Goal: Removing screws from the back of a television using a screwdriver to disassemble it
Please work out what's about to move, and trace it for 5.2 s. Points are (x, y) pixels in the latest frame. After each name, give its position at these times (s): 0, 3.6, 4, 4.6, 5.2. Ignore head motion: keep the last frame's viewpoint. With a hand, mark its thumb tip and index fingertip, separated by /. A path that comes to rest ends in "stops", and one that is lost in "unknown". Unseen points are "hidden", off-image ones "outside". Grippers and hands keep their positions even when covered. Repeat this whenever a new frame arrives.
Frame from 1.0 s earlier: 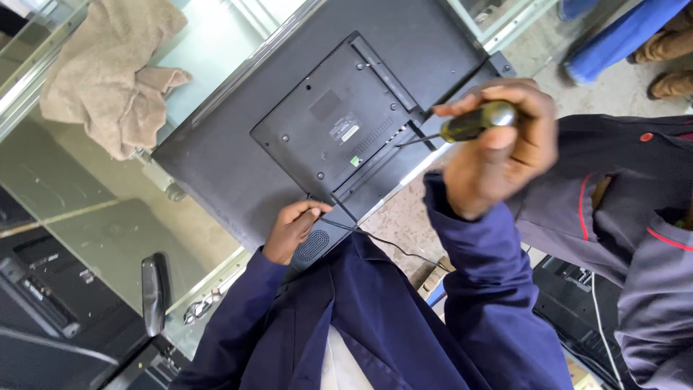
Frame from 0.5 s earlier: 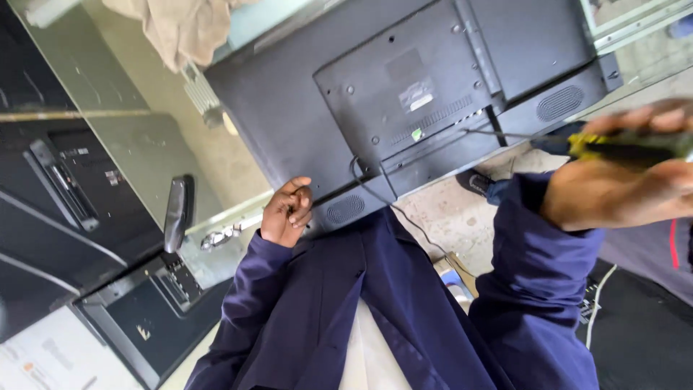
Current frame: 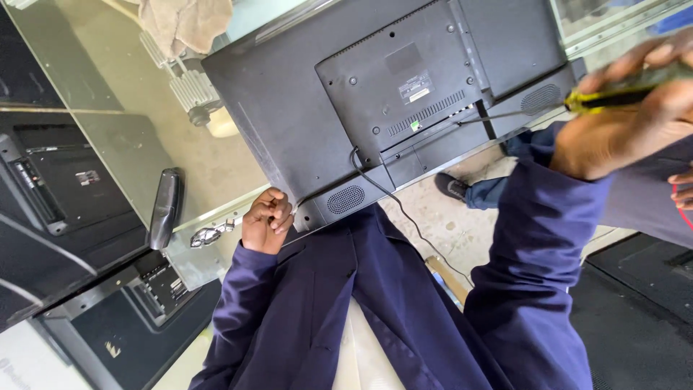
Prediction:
long screwdriver with yellow and black handle: (566, 104) (614, 113) (589, 133) (583, 117) (669, 159)
left hand: (276, 214)/(280, 197) (298, 235)/(303, 221) (301, 222)/(309, 212) (401, 175)/(411, 170) (447, 145)/(453, 162)
right hand: (691, 87)/(657, 67) (622, 81)/(658, 92) outside/(684, 100) (531, 122)/(540, 124) (577, 145)/(562, 153)

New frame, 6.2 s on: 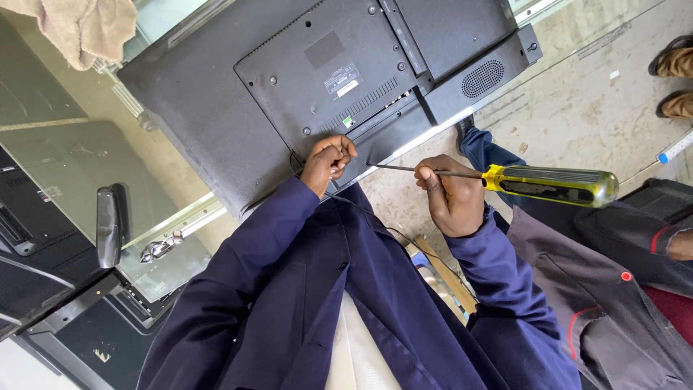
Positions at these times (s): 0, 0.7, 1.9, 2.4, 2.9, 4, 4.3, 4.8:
long screwdriver with yellow and black handle: (485, 178) (444, 201) (448, 197) (449, 188) (512, 207) (644, 67) (597, 64) (528, 88)
left hand: (343, 157)/(354, 153) (391, 176)/(390, 175) (272, 195)/(278, 167) (330, 170)/(344, 172) (369, 167)/(367, 158) (364, 148)/(360, 154) (373, 142)/(371, 150) (446, 88)/(453, 74)
right hand: (423, 167)/(416, 176) (400, 212)/(430, 167) (383, 171)/(407, 189) (391, 172)/(398, 177) (436, 172)/(430, 172) (559, 55)/(547, 65) (534, 51)/(522, 61) (492, 70)/(496, 70)

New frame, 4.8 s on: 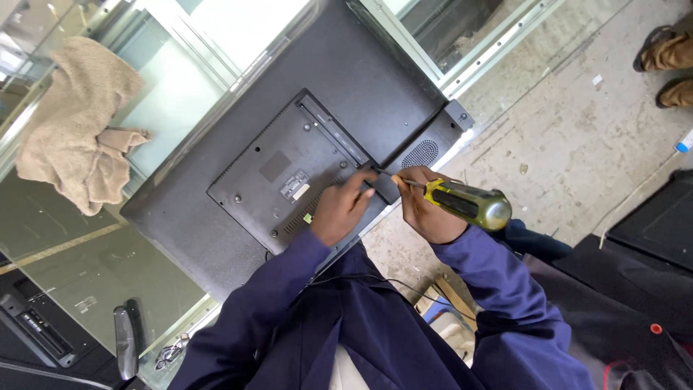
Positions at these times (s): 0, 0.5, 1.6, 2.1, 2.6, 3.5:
long screwdriver with yellow and black handle: (431, 190) (441, 192) (401, 163) (450, 165) (581, 148) (545, 111)
left hand: (371, 190)/(375, 177) (392, 178)/(390, 175) (384, 177)/(373, 175) (368, 177)/(370, 165) (371, 168)/(369, 177) (349, 200)/(357, 202)
right hand: (396, 180)/(400, 179) (440, 279)/(476, 182) (371, 184)/(375, 192) (405, 176)/(399, 161) (499, 147)/(502, 134) (494, 116)/(499, 120)

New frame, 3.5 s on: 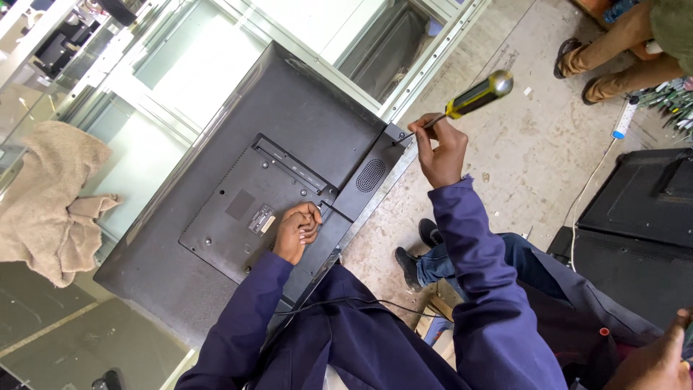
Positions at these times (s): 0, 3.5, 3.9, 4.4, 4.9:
long screwdriver with yellow and black handle: (448, 113) (437, 96) (444, 88) (477, 66) (480, 82)
left hand: (311, 221)/(319, 222) (210, 363)/(210, 359) (211, 357)/(210, 352) (211, 357)/(210, 352) (215, 354)/(214, 348)
right hand: (411, 124)/(416, 126) (434, 73)/(452, 94) (433, 102)/(423, 104) (432, 108)/(430, 108) (428, 102)/(429, 115)

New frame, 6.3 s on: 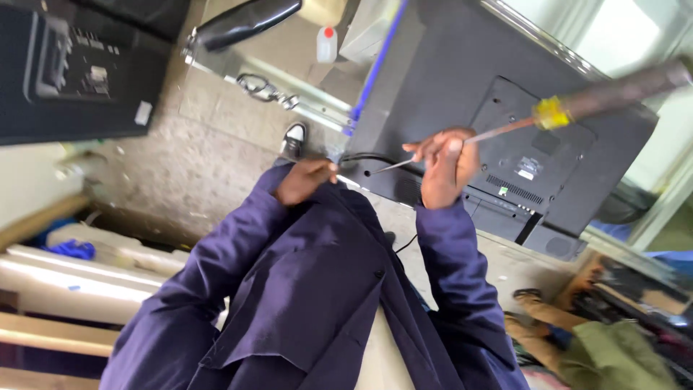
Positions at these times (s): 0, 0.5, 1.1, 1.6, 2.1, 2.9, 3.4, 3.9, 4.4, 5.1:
long screwdriver with yellow and black handle: (536, 119) (458, 49) (391, 52) (389, 62) (414, 50) (596, 132) (613, 297) (488, 141) (339, 55) (420, 66)
left hand: (338, 169)/(336, 176) (341, 181)/(341, 148) (343, 183)/(342, 150) (343, 183)/(343, 149) (342, 183)/(343, 150) (351, 184)/(366, 146) (367, 193)/(383, 160) (380, 169)/(381, 166) (312, 135)/(320, 134) (474, 196)/(482, 166)
right hand: (460, 140)/(439, 141) (396, 89)/(381, 98) (350, 93)/(338, 103) (353, 95)/(344, 109) (370, 91)/(359, 104) (515, 151)/(488, 157) (548, 285)/(525, 278) (455, 173)/(454, 156) (315, 76)/(348, 51) (520, 216)/(557, 210)

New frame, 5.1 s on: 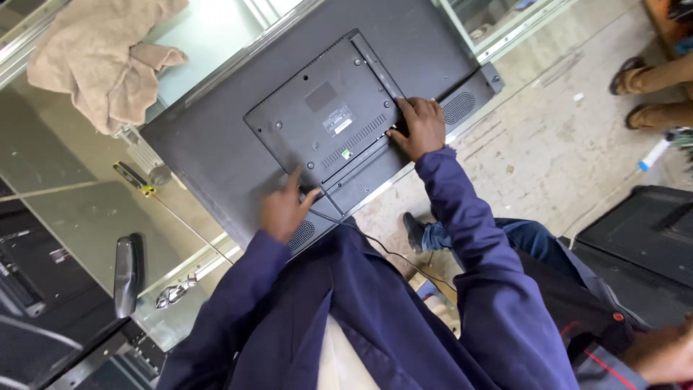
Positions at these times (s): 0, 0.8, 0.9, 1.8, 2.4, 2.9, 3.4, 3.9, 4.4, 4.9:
left hand: (317, 192)/(298, 170) (336, 172)/(333, 159) (337, 173)/(334, 161) (336, 175)/(337, 168) (337, 175)/(339, 169) (338, 175)/(339, 168) (264, 107)/(257, 109) (245, 99)/(245, 112) (246, 115)/(248, 141) (280, 159)/(281, 181)
right hand: (389, 136)/(399, 100) (397, 118)/(403, 109) (397, 117)/(403, 110) (404, 124)/(402, 109) (403, 126)/(406, 110) (406, 126)/(407, 109) (406, 126)/(406, 108) (404, 126)/(407, 107) (404, 123)/(405, 105) (410, 122)/(409, 107)

